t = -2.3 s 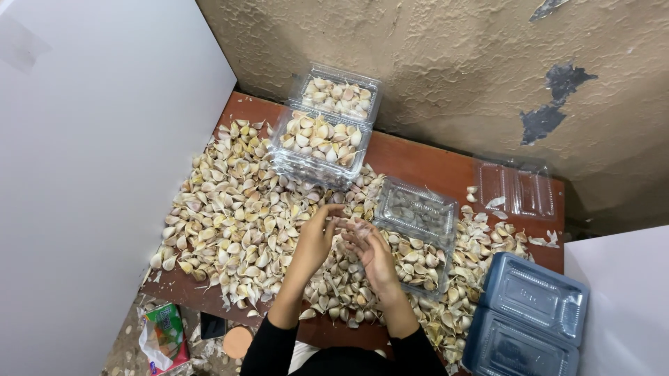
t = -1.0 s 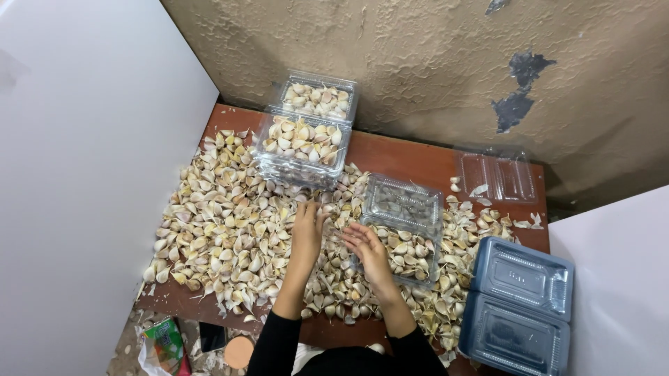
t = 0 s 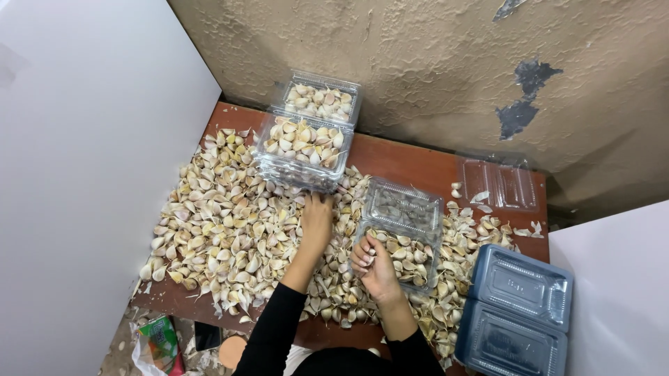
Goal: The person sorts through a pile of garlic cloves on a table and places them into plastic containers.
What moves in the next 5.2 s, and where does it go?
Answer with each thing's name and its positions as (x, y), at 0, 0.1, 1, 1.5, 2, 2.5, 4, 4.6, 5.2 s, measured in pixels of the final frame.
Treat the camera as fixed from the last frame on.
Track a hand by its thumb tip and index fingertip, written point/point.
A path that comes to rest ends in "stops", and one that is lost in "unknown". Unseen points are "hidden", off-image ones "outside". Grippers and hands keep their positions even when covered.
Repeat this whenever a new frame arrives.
handful of garlic cloves: (369, 255) (368, 256) (363, 245) (361, 238) (406, 237) hidden hidden hidden hidden
left hand: (328, 213)/(330, 207) (329, 211)/(333, 205) (344, 218)/(346, 206) (333, 213)/(338, 205) (383, 244)/(390, 236) (409, 263)/(421, 235) (397, 254)/(409, 231) (386, 218)/(368, 195) (379, 217)/(372, 195)
right hand: (369, 237)/(369, 251) (367, 237)/(368, 252) (369, 228)/(353, 224) (367, 228)/(355, 220) (397, 240)/(401, 227) (414, 257)/(415, 246) (402, 251)/(412, 229) (432, 230)/(446, 217) (430, 229)/(441, 218)

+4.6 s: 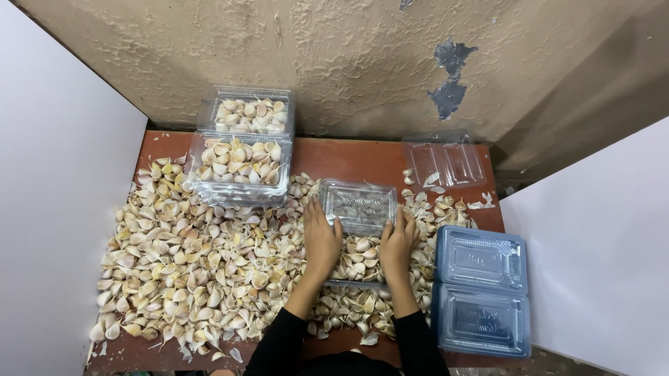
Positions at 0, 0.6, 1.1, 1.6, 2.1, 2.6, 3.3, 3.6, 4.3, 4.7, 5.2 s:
clear plastic clamshell container: (358, 235) (357, 236) (356, 236) (354, 239) (353, 250) (353, 257) stops
left hand: (339, 222)/(318, 203) (333, 222)/(323, 202) (326, 208)/(322, 214) (326, 212)/(319, 216) (308, 188)/(326, 221) (350, 252)/(352, 232) (351, 247)/(361, 231) (356, 254)/(363, 234) (317, 253)/(313, 244) (314, 247)/(310, 247) (336, 245)/(326, 233)
right hand: (388, 223)/(399, 208) (387, 223)/(395, 210) (390, 219)/(397, 224) (389, 221)/(393, 227) (423, 216)/(399, 228) (381, 250)/(384, 224) (390, 240)/(390, 221) (386, 259)/(393, 235) (392, 250)/(394, 243) (395, 251)/(396, 247) (399, 246)/(399, 242)

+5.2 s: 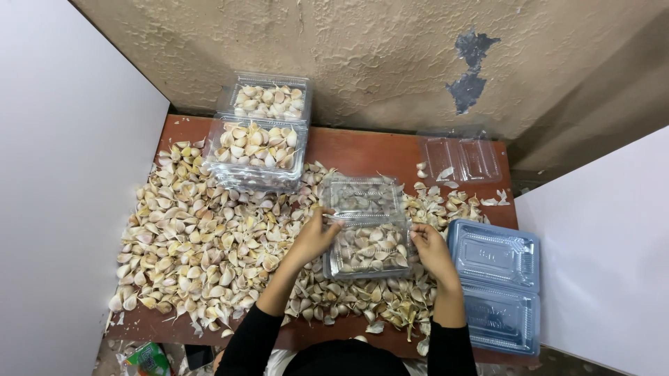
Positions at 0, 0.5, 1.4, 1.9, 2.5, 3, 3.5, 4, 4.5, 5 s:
clear plastic clamshell container: (367, 248) (373, 258) (368, 241) (359, 203) (314, 165) (271, 92) (262, 89) (263, 116) stops
left hand: (348, 231)/(338, 219) (356, 248)/(353, 240) (353, 247)/(358, 226) (356, 223)/(328, 199) (277, 165)/(267, 149) (239, 89)/(229, 82) (195, 73)/(230, 90) (234, 111)/(221, 85) (212, 108)/(212, 105) (264, 207)/(238, 196)
right hand: (410, 237)/(410, 233) (412, 227)/(409, 222) (425, 199)/(409, 195) (382, 250)/(375, 233) (362, 166)/(366, 161) (302, 94)/(310, 85) (326, 79)/(312, 82) (296, 119)/(315, 105) (300, 122)/(316, 123) (349, 210)/(348, 186)

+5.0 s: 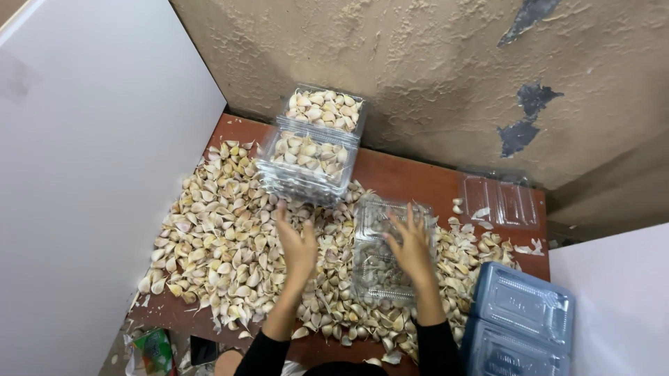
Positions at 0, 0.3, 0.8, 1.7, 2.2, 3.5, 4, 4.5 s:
clear plastic clamshell container: (391, 249) (402, 252) (405, 253) (446, 224) (447, 224) (449, 221) (459, 216) (485, 221)
left hand: (308, 219)/(283, 204) (350, 255)/(349, 242) (322, 246)/(330, 229) (382, 232)/(388, 212) (358, 268)/(372, 265) (395, 245)/(391, 244) (396, 209)/(391, 205) (403, 203)/(407, 194)
right hand: (385, 235)/(387, 211) (389, 258)/(389, 235) (404, 261)/(395, 240) (431, 262)/(424, 250) (431, 264)/(422, 254) (453, 275)/(449, 262) (462, 275)/(461, 265) (489, 281)/(491, 269)

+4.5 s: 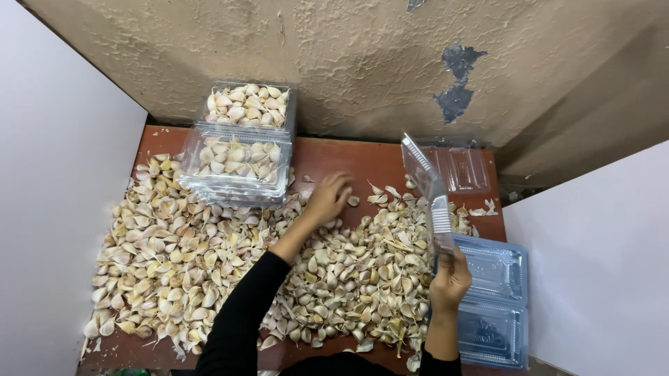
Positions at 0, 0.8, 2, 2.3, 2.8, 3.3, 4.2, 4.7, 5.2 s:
clear plastic clamshell container: (432, 194) (471, 200) (378, 196) (372, 200) (359, 178) (355, 191) (358, 216) (365, 213) (369, 215)
handful of garlic cloves: hidden hidden hidden hidden hidden hidden (381, 240) (391, 238) (353, 255)
left hand: (352, 188)/(355, 178) (411, 207)/(412, 213) (324, 244)/(327, 231) (328, 226)/(327, 217) (341, 211)/(329, 180) (324, 212)/(315, 182) (324, 228)/(316, 208) (342, 251)/(319, 212) (341, 256)/(324, 208)
right hand: (443, 254)/(444, 241) (468, 267)/(469, 254) (383, 247)/(372, 233) (386, 242)/(373, 234) (331, 281)/(340, 247) (362, 242)/(365, 235) (370, 244)/(367, 233) (381, 239)/(373, 229) (363, 261)/(357, 251)

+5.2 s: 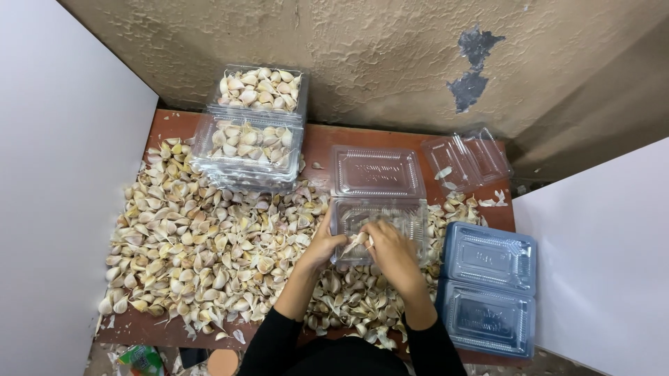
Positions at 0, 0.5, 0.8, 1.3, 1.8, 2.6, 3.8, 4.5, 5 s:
clear plastic clamshell container: (378, 202) (358, 194) (361, 194) (362, 194) (368, 198) (370, 200) (370, 198) (353, 174) (356, 176)
handful of garlic cloves: (362, 240) (427, 236) (434, 240) (413, 241) (375, 231) (355, 239) (352, 239) (339, 216) (340, 218)
left hand: (349, 242)/(333, 195) (333, 237)/(319, 194) (334, 241)/(324, 200) (340, 228)/(325, 192) (330, 216)/(321, 194) (330, 215)/(323, 196) (331, 210)/(324, 191) (312, 190)/(302, 171) (317, 188)/(307, 167)
right hand: (372, 247)/(366, 236) (412, 237)/(410, 233) (417, 233)/(408, 227) (394, 239)/(388, 222) (369, 232)/(367, 210) (401, 218)/(392, 217) (401, 248)/(401, 246) (428, 232)/(424, 215) (368, 253)/(380, 246)

